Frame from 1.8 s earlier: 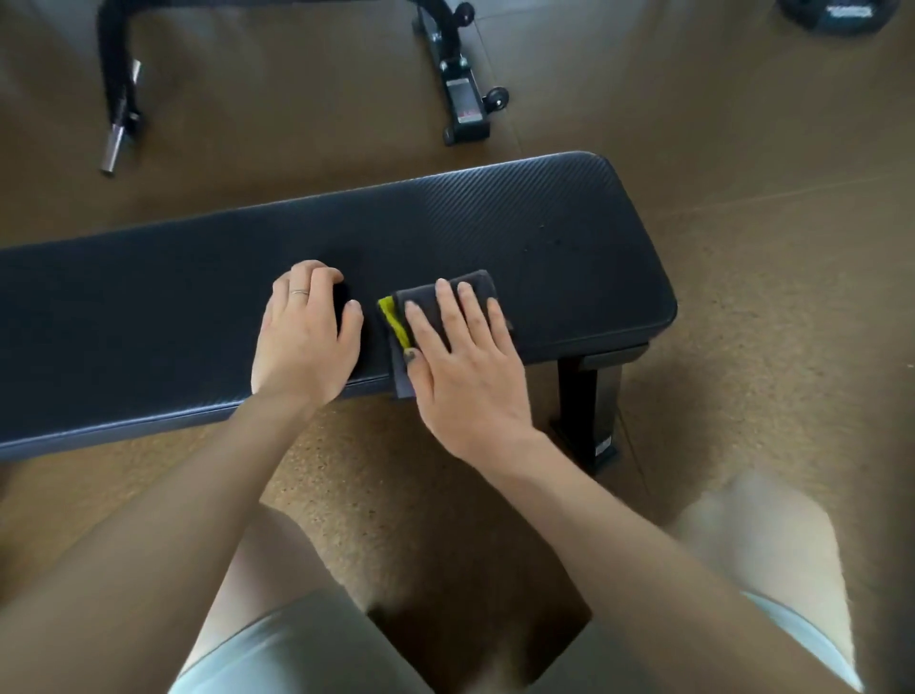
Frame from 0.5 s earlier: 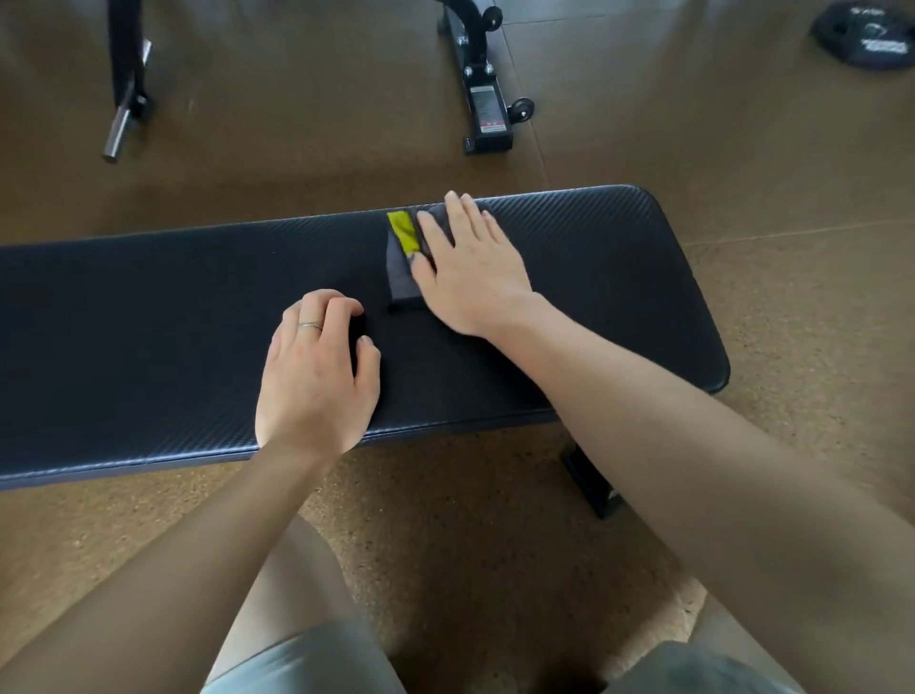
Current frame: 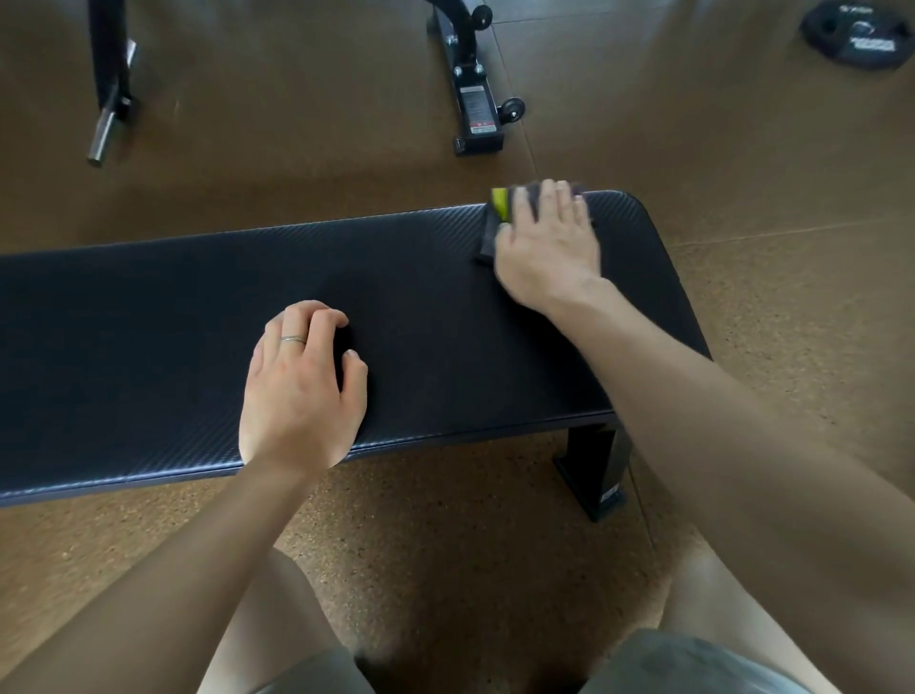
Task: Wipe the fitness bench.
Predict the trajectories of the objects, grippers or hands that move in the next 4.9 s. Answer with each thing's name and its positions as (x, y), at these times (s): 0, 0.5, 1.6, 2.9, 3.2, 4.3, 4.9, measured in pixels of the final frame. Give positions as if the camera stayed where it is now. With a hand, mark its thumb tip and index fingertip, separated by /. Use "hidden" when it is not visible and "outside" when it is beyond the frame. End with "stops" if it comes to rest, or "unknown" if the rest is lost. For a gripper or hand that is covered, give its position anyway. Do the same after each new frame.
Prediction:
gray and yellow cleaning cloth: (526, 219) (457, 222) (509, 294) (140, 340) (228, 354) (24, 431) (354, 335)
left hand: (343, 354)/(335, 333) (341, 355)/(336, 334) (342, 353)/(336, 330) outside/(26, 400) outside outside (206, 292)/(227, 308)
right hand: (506, 222)/(523, 183) (442, 208)/(452, 204) (481, 299)/(510, 254) (114, 367)/(115, 309) (207, 371)/(220, 320) outside (355, 324)/(343, 312)

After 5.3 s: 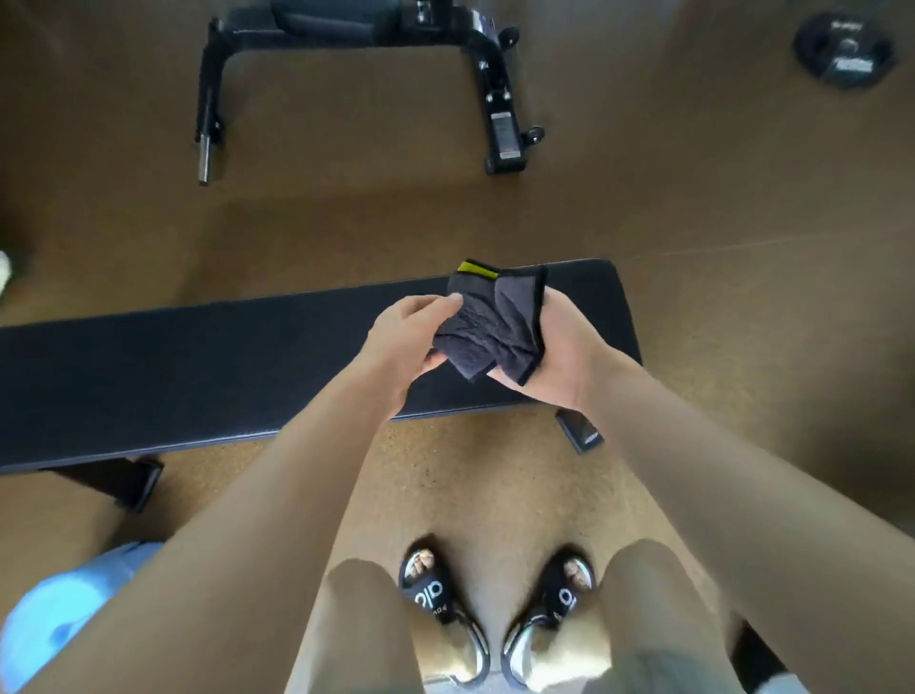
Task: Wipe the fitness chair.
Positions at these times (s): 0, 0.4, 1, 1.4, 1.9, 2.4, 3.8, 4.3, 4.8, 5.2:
gray and yellow cleaning cloth: (493, 322) (692, 255) outside outside outside outside outside outside outside outside
left hand: (456, 300)/(452, 305) (594, 252)/(593, 245) outside outside outside outside outside outside outside outside
right hand: (496, 282)/(456, 294) (884, 16)/(632, 196) outside outside outside outside outside outside outside outside

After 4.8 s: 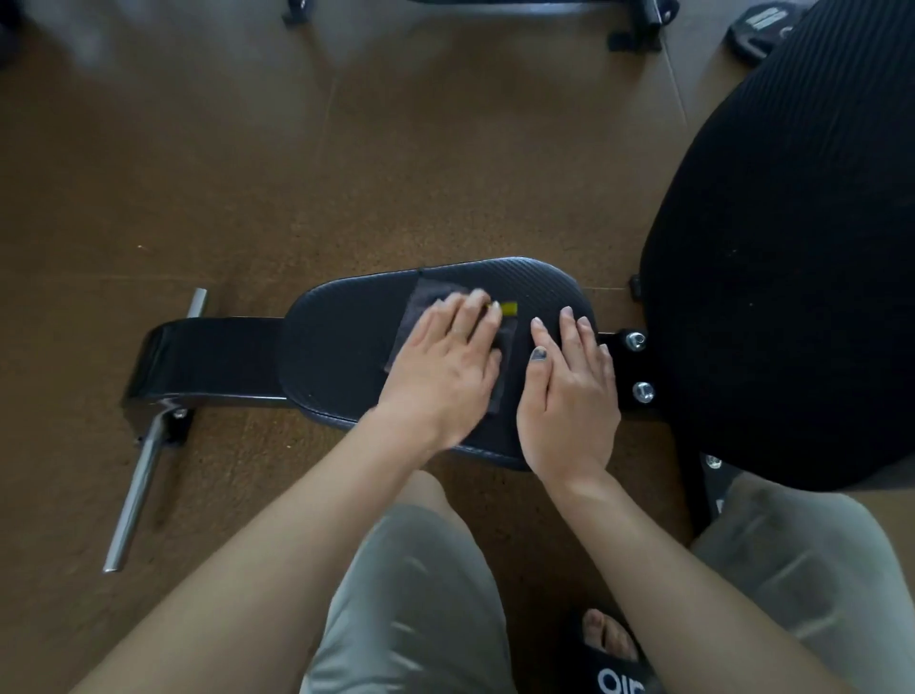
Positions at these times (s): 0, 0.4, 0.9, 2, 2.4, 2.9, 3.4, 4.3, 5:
gray and yellow cleaning cloth: (452, 338) (487, 305) (511, 318) (544, 354) (515, 360) (483, 332) (460, 371) (447, 339) (362, 305)
left hand: (492, 348)/(487, 304) (530, 308)/(525, 261) (555, 329)/(556, 279) (588, 364)/(587, 309) (550, 360)/(551, 307) (518, 336)/(516, 284) (494, 373)/(494, 316) (486, 345)/(480, 291) (365, 290)/(363, 262)
right hand: (549, 350)/(547, 318) (570, 350)/(565, 321) (596, 355)/(599, 321) (615, 333)/(588, 329) (580, 354)/(603, 320) (560, 322)/(597, 309) (567, 328)/(603, 305) stops

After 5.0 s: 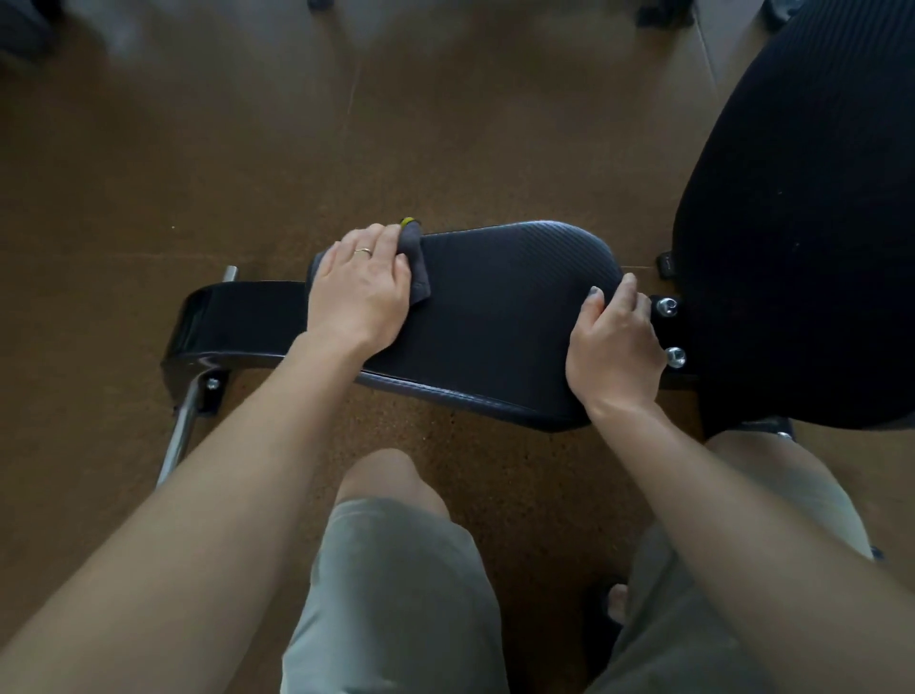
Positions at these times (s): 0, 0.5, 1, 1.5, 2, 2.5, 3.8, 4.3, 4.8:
gray and yellow cleaning cloth: (393, 268) (343, 316) (411, 367) (393, 352) (464, 351) (565, 368) (813, 212) (872, 215) outside
left hand: (397, 251)/(395, 225) (335, 322)/(299, 295) (419, 369)/(345, 376) (430, 361)/(398, 315) (502, 369)/(498, 316) (580, 421)/(612, 364) (841, 198)/(812, 152) unknown
right hand: (599, 287)/(635, 270) (598, 290)/(636, 272) (604, 293)/(634, 273) (604, 294)/(634, 273) (631, 324)/(623, 296) (648, 302)/(615, 305) outside unknown

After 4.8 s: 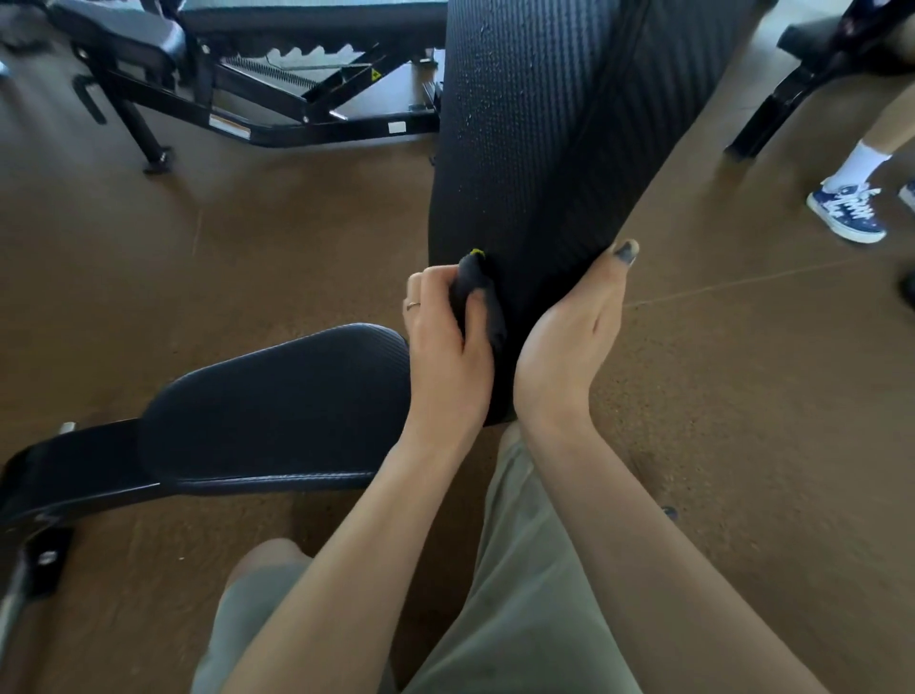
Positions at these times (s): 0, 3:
gray and yellow cleaning cloth: (479, 298) (439, 233)
left hand: (471, 290)/(476, 287) (437, 226)/(442, 233)
right hand: (615, 249)/(577, 225) (602, 275)/(572, 258)

